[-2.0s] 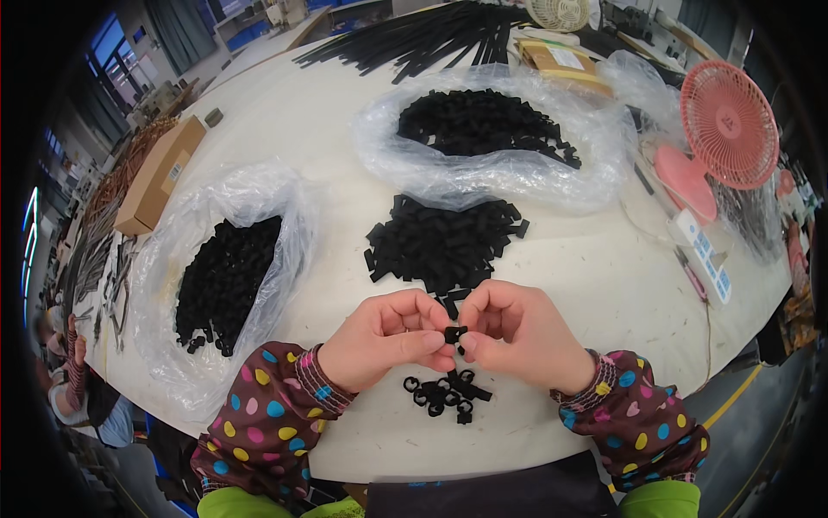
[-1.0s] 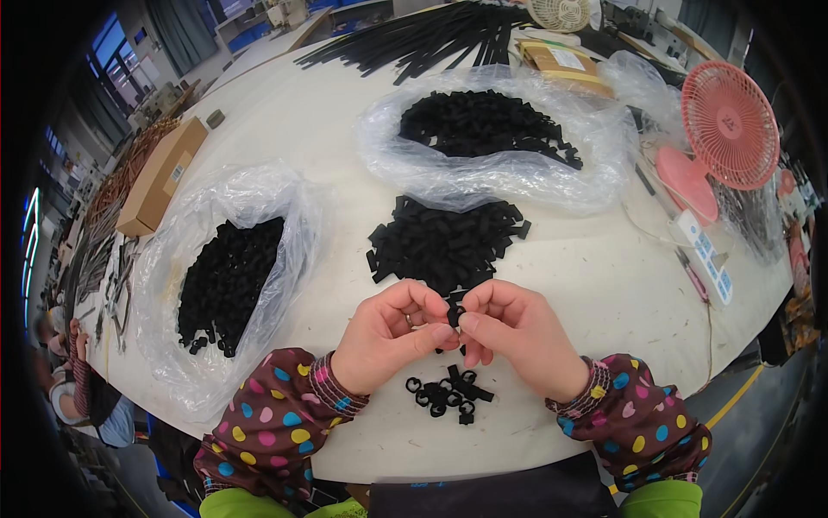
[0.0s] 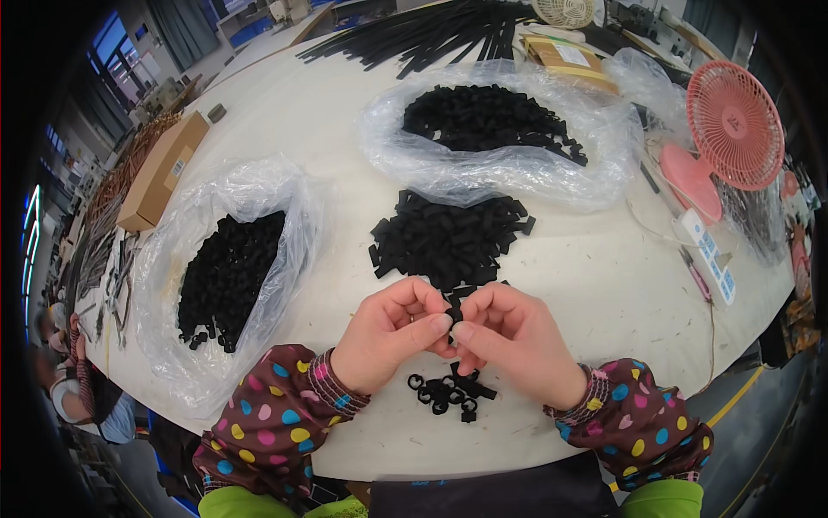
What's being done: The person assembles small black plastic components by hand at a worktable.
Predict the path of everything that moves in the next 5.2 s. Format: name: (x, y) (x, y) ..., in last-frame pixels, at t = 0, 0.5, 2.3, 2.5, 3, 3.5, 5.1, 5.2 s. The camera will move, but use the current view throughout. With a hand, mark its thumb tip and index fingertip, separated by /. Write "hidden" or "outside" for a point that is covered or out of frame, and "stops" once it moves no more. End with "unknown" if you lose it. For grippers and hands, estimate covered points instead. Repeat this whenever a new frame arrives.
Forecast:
small black plastic loop: (454, 317) (455, 317) (434, 363) stops
right hand: (460, 329)/(462, 326) (459, 329)/(466, 325) (490, 285)/(492, 279) (500, 280)/(500, 276) (518, 284)/(519, 267) (509, 286)/(506, 271) (469, 313)/(460, 300) (468, 314)/(459, 301)

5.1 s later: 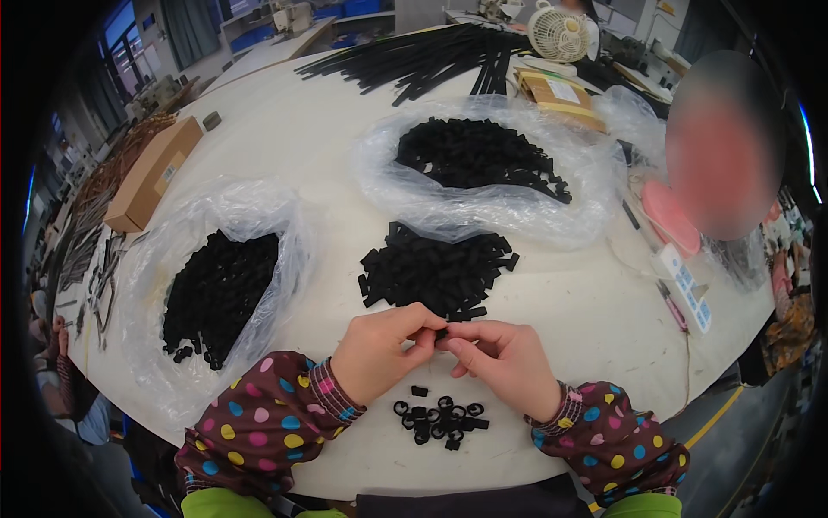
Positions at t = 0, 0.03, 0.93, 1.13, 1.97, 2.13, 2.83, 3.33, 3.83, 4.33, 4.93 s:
small black plastic loop: (441, 334) (441, 334) (453, 348) (464, 335) (450, 345) (451, 353) (451, 343) (450, 335) (442, 361) (434, 394) (434, 394)
left hand: (428, 336)/(439, 323) (427, 336)/(435, 323) (445, 361)/(447, 353) (453, 353)/(454, 334) (432, 348)/(436, 338) (435, 355)/(436, 342) (437, 341)/(439, 336) (442, 344)/(435, 333) (431, 352)/(436, 340) (428, 339)/(424, 329) (430, 334)/(444, 320)
right hand: (454, 344)/(445, 332) (452, 345)/(444, 332) (455, 358)/(461, 347) (470, 342)/(477, 332) (457, 355)/(462, 342) (458, 362)/(463, 349) (456, 346)/(455, 341) (451, 349)/(457, 340) (453, 356)/(462, 351) (448, 341)/(457, 327) (454, 336)/(453, 330)

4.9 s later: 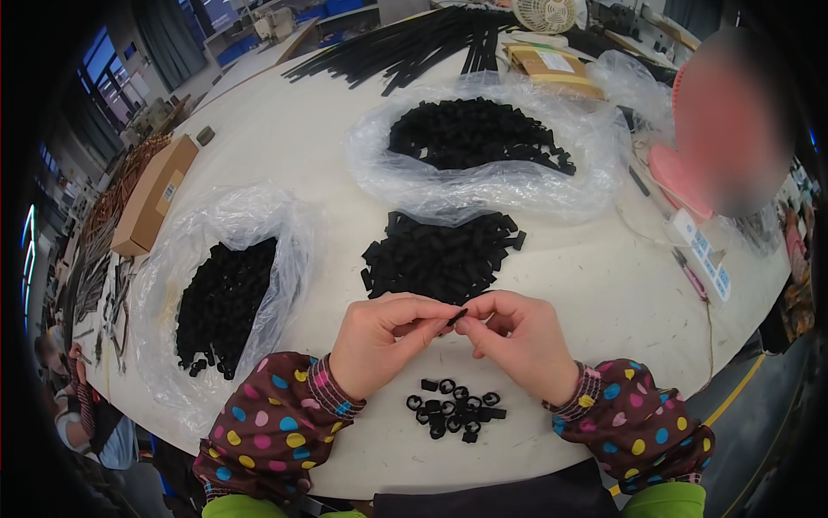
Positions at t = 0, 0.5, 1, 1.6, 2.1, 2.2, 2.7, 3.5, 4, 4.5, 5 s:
small black plastic loop: (457, 317) (444, 326) (452, 337) (470, 336) (463, 345) (461, 344) (455, 340) (455, 330) (461, 325) (447, 337) (451, 336)
left hand: (438, 324)/(451, 309) (433, 330)/(429, 326) (444, 333)/(442, 326) (459, 360)/(457, 343) (443, 354)/(442, 342) (442, 351)/(444, 338) (437, 340)/(438, 323) (444, 335)/(439, 323) (445, 338)/(446, 321) (435, 325)/(426, 318) (435, 334)/(430, 324)
right hand: (463, 324)/(462, 318) (457, 335)/(457, 328) (459, 352)/(464, 346) (471, 343)/(484, 334) (473, 342)/(466, 332) (471, 347)/(468, 338) (460, 350)/(464, 340) (454, 346)/(461, 336) (469, 323)/(459, 327) (450, 355)/(458, 346) (462, 347)/(467, 338)

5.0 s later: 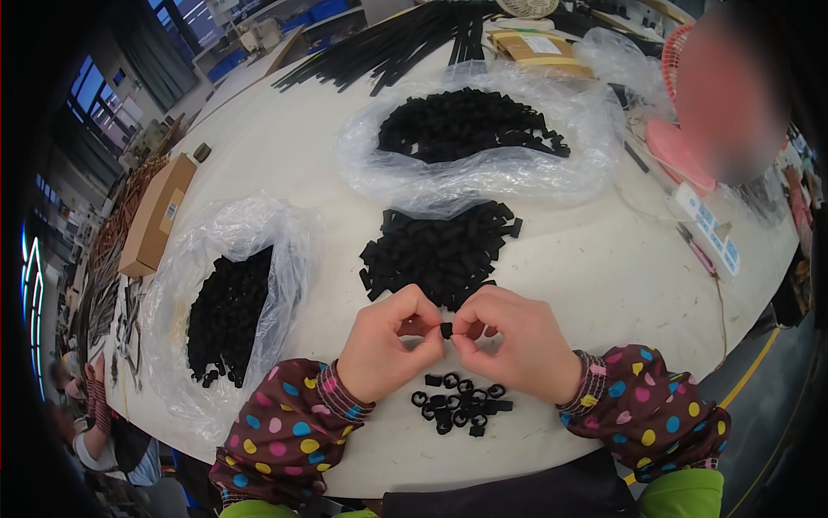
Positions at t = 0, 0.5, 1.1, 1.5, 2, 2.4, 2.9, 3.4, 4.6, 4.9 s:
small black plastic loop: (446, 330) (450, 381) stops
small black plastic loop: hidden (444, 324) (453, 306) (440, 306) (449, 319) (447, 312) (450, 314) (443, 315) (450, 340) (452, 344)
left hand: (434, 329)/(428, 320) (430, 331)/(428, 321) (444, 315)/(440, 300) (426, 299)/(430, 292) (436, 316)/(432, 308) (436, 324)/(427, 313) (436, 324)/(424, 315) (429, 319)/(421, 310) (443, 345)/(442, 308) (441, 348)/(446, 316)
right hand: (461, 340)/(466, 331) (466, 386)/(477, 378) (461, 318)/(453, 294) (465, 317)/(447, 291) (461, 323)/(452, 312) (460, 321)/(454, 304) (466, 317)/(456, 301) (456, 327)/(454, 313) (462, 350)/(463, 347) (461, 356)/(467, 350)

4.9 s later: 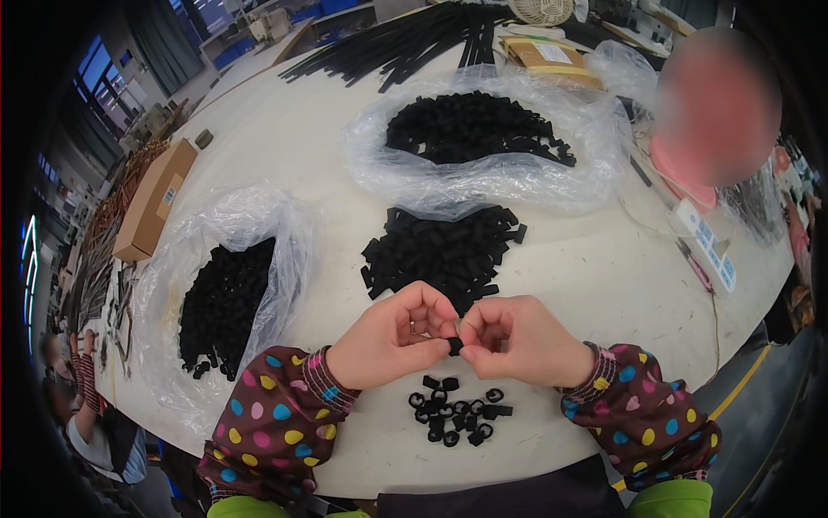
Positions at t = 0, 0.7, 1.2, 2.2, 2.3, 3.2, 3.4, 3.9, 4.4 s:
small black plastic loop: (454, 346) (460, 314) (457, 335) (457, 329) (456, 332) (459, 324) (461, 326) (461, 317) (452, 325)
left hand: (443, 349)/(450, 318) (434, 317)/(435, 291) (440, 332)/(448, 330) (442, 327)/(441, 313) (445, 335)/(447, 322) (453, 334)/(442, 321) (449, 332)/(443, 320) (449, 328)/(448, 314) (442, 325)/(436, 314)
right hand: (463, 358)/(469, 352) (471, 324)/(482, 313) (462, 343)/(470, 336) (463, 338)/(472, 325) (464, 342)/(473, 329) (467, 336)/(474, 330) (462, 341)/(472, 334) (471, 318)/(473, 327) (459, 337)/(466, 328)

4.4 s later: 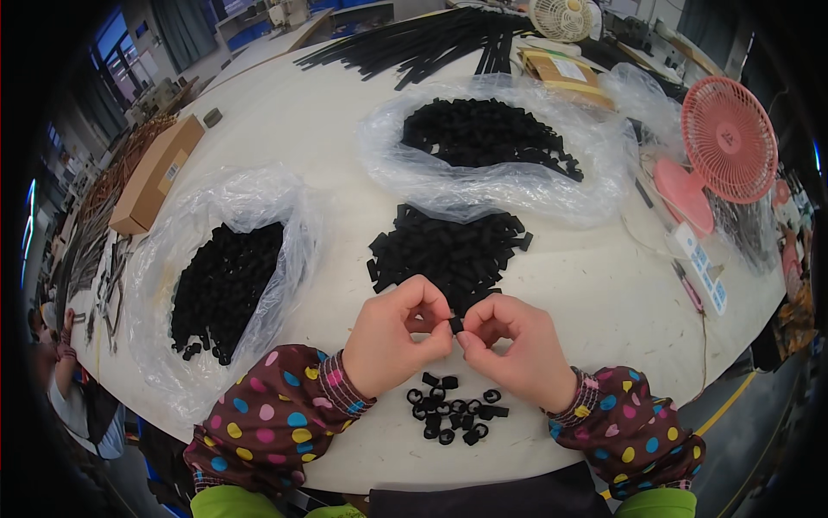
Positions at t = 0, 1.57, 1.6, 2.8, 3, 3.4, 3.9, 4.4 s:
small black plastic loop: (457, 325) (460, 382) stops
small black plastic loop: hidden (463, 315) (463, 317) (444, 332) (443, 328) (451, 339) (452, 364) (463, 330)
left hand: (445, 324)/(441, 313) (453, 329)/(453, 315) (452, 330)/(453, 316) (445, 337)/(440, 323) (439, 329)/(434, 312) (442, 338)/(441, 309) (436, 349)/(446, 349) (454, 344)/(451, 331)
right hand: (462, 337)/(470, 329) (467, 325)/(474, 318) (466, 327)/(475, 320) (458, 339)/(460, 328) (457, 339)/(461, 326) (460, 353)/(464, 345) (466, 371)/(461, 369) (470, 333)/(480, 327)

